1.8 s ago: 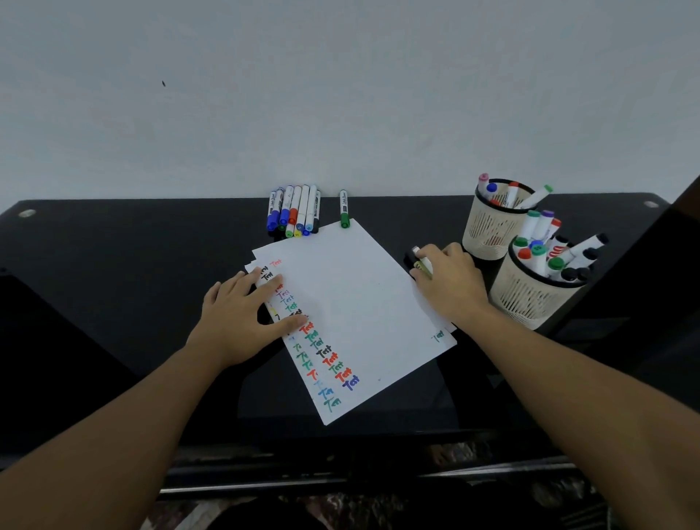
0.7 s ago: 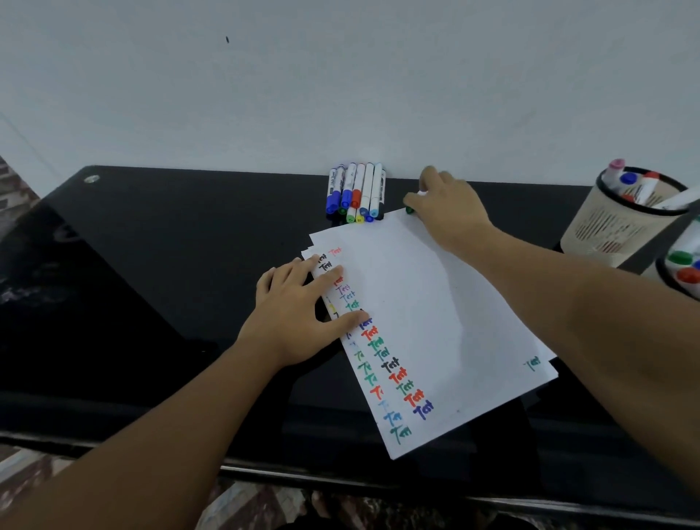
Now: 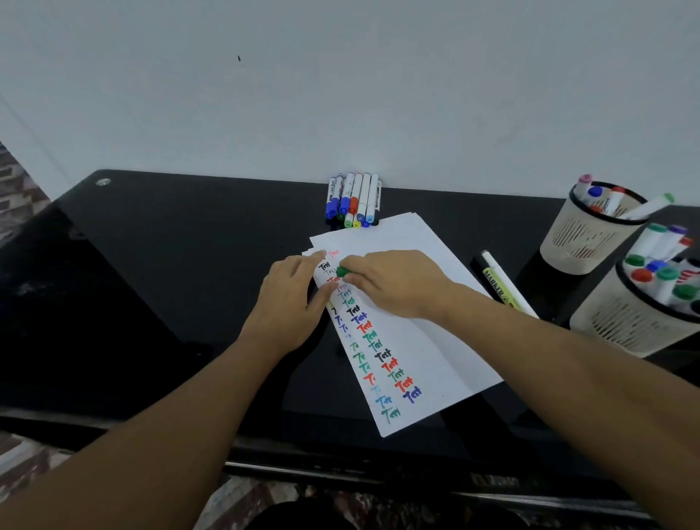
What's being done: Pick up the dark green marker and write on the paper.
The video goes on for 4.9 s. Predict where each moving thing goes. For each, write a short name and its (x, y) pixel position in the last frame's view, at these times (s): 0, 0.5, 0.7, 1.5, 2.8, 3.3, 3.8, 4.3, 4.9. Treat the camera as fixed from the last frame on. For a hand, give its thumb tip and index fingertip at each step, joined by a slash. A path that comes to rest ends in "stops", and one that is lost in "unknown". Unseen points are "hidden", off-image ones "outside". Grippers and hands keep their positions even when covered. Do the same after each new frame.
dark green marker: (355, 272) (356, 281) (359, 264) (375, 203) (366, 242) stops
dark green marker cap: (342, 271) (339, 281) (326, 270) (301, 268) stops
left hand: (333, 283)/(320, 251) (329, 290)/(334, 267) (317, 280)/(316, 266) (335, 289)/(331, 265) stops
right hand: (344, 273)/(344, 271) (338, 283)/(345, 277) (350, 272)/(352, 257) (360, 206)/(353, 209) (346, 242)/(352, 262) (348, 241)/(355, 260) stops

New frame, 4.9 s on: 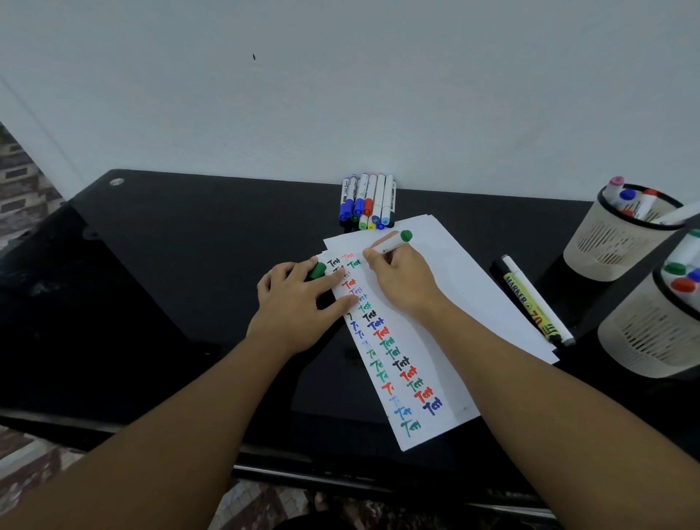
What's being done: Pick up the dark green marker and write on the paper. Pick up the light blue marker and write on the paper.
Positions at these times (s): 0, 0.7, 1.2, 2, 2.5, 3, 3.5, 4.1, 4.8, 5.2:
dark green marker: (387, 245) (377, 238) (376, 268) (363, 284) (387, 272) (415, 248) (499, 226) (692, 149) (655, 171) (674, 217)
dark green marker cap: (316, 271) (321, 274) (322, 270) (340, 279) (376, 262) (410, 239) (486, 244) (671, 188) hidden hidden
left hand: (350, 295)/(342, 269) (315, 277)/(317, 269) (316, 275)/(319, 266) (332, 287)/(334, 259) (356, 300)/(332, 260) (359, 305)/(339, 260) (399, 328)/(371, 274) (404, 331)/(374, 277) (404, 328)/(374, 274) (382, 307)/(352, 262)
right hand: (366, 246)/(373, 268) (375, 254)/(371, 209) (379, 271)/(375, 257) (360, 287)/(345, 257) (382, 274)/(363, 242) (423, 263)/(393, 248) (493, 222)/(482, 238) (699, 149)/outside (662, 161)/(668, 169) (493, 216)/(493, 220)

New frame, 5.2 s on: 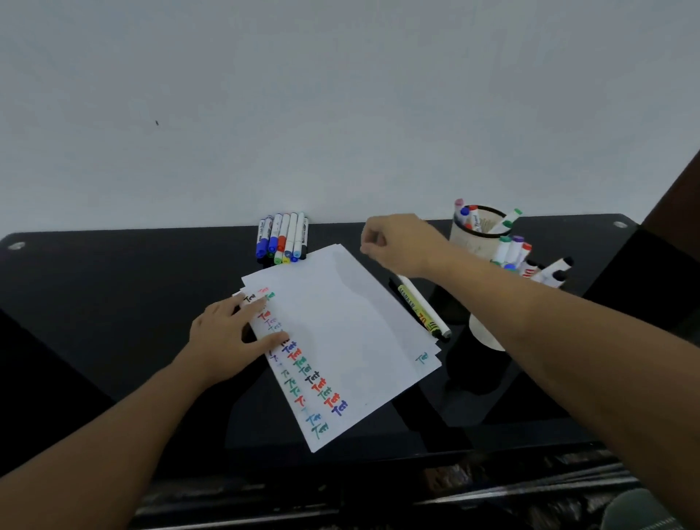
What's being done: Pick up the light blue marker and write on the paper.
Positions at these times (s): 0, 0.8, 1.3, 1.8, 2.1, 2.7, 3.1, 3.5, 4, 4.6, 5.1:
light blue marker: (299, 236) (290, 238) (281, 242) (295, 295) (298, 305) (303, 301) (300, 258) (303, 282) stops
white marker cap with light blue tip: (296, 252) hidden hidden (281, 295) (268, 308) (243, 309) (240, 304) stops
left hand: (285, 331)/(263, 296) (273, 327)/(260, 299) (270, 327)/(254, 299) (262, 319)/(249, 291) (263, 321)/(257, 295) (243, 314)/(235, 292) (254, 317)/(258, 302) (255, 317)/(253, 300) stops
right hand: (364, 243)/(366, 246) (306, 254)/(292, 249) (283, 255)/(269, 241) (290, 295)/(285, 285) (274, 307)/(278, 300) (295, 271)/(271, 278) (277, 264)/(275, 273) (272, 288)/(277, 288) (274, 289)/(274, 294) (275, 288)/(280, 294) (278, 287)/(280, 291)

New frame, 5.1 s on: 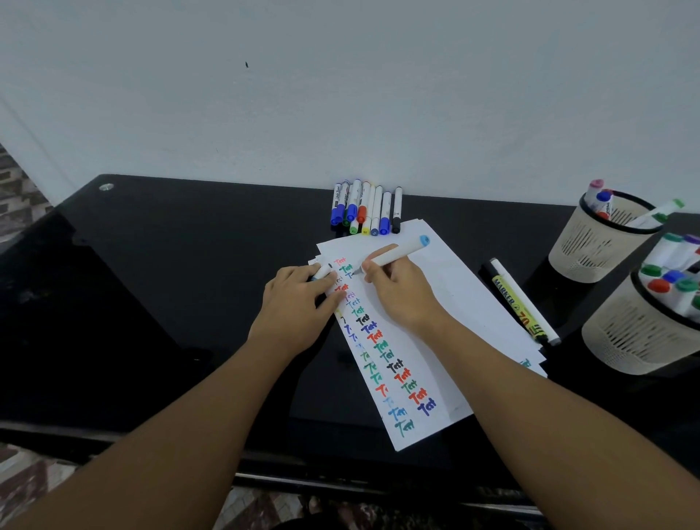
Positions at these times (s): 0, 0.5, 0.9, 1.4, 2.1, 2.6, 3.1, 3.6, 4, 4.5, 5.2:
light blue marker: (394, 254) (394, 254) (394, 254) (394, 253) (382, 260) (372, 266) (362, 283) (383, 275) (396, 275) (430, 252) (613, 145)
white marker cap with light blue tip: (322, 272) (321, 271) (321, 272) (321, 266) (315, 270) (323, 270) (338, 279) (366, 258) (383, 262) (405, 276) (596, 189)
left hand: (339, 289)/(333, 269) (339, 288)/(333, 268) (338, 289)/(334, 270) (338, 290)/(333, 263) (310, 274)/(311, 266) (314, 275)/(317, 263) (333, 284)/(334, 258) (355, 299)/(334, 266) (354, 300)/(333, 269) (381, 320)/(358, 270) (397, 340)/(369, 285)
right hand: (365, 259)/(365, 263) (368, 258)/(367, 264) (369, 256)/(367, 263) (369, 256)/(369, 261) (384, 239)/(376, 223) (377, 268)/(369, 255) (352, 287)/(344, 258) (369, 275)/(357, 239) (387, 278)/(372, 246) (440, 267)/(432, 238) (605, 158)/(615, 160)

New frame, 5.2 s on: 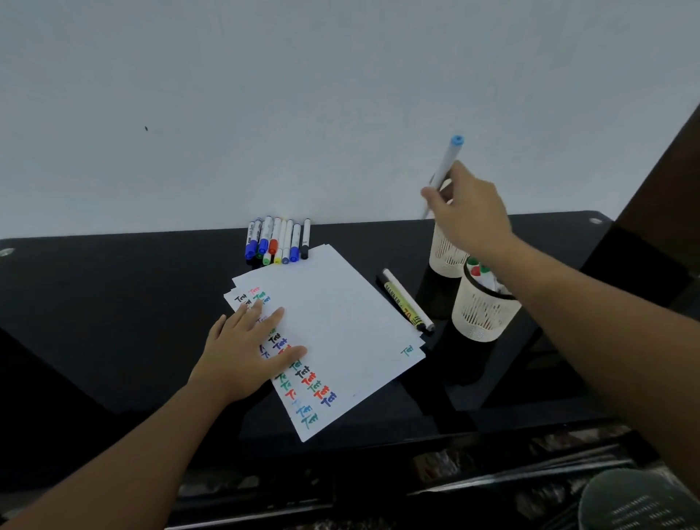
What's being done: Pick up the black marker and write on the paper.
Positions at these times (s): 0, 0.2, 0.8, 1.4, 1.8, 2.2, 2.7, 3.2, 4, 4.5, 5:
light blue marker: (442, 173) (482, 168) (472, 206) (468, 214) stops
white marker cap with light blue tip: (428, 207) (462, 204) hidden hidden hidden hidden hidden hidden hidden hidden hidden
black marker with white barrel: (305, 238) (305, 238) (305, 238) (305, 238) (305, 238) (311, 241) (302, 247) (289, 302) (290, 313) (291, 285) (286, 282)
black marker cap: (304, 252) (304, 252) (304, 252) (304, 252) (304, 252) (313, 256) (294, 248) (274, 303) (274, 315) (253, 305) (241, 303)
left hand: (301, 347)/(281, 306) (301, 346)/(282, 305) (302, 345)/(283, 303) (298, 340)/(279, 304) (291, 340)/(274, 306) (290, 339)/(273, 304) (286, 331)/(272, 302) (263, 317)/(251, 291) (262, 323)/(263, 306) (244, 314)/(240, 305) (262, 317)/(260, 302)
right hand: (426, 184)/(436, 185) (467, 176)/(478, 181) (460, 199)/(466, 202) (343, 253)/(332, 243) (331, 257)/(302, 244) (329, 253)/(305, 247) (302, 252)/(293, 242) (278, 304)/(277, 300) (275, 313)/(282, 315) (290, 288)/(273, 273) (282, 280)/(283, 271)

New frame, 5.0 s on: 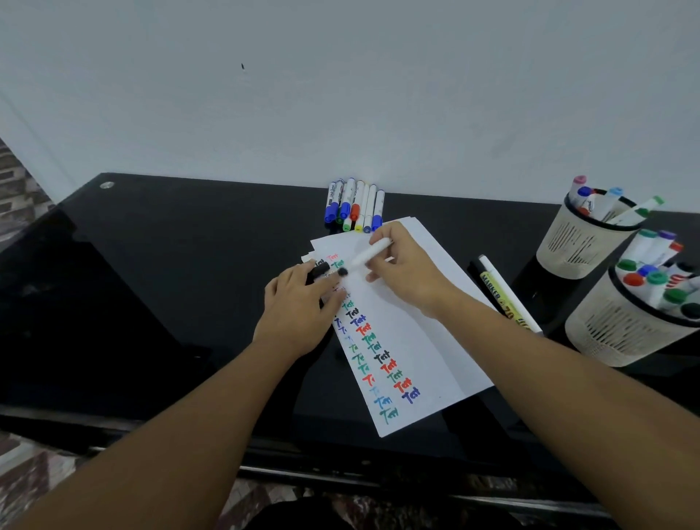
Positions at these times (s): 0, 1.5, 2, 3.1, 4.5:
black marker with white barrel: (369, 255) (382, 258) (389, 255) (389, 255) (374, 259)
left hand: (340, 289)/(337, 272) (341, 289)/(331, 267) (343, 289)/(332, 266) (343, 290)/(332, 266) (318, 276)/(317, 262)
right hand: (367, 252)/(370, 243) (355, 263)/(359, 279) (362, 259)/(367, 275) (364, 259)/(370, 274) (378, 253)/(366, 231)

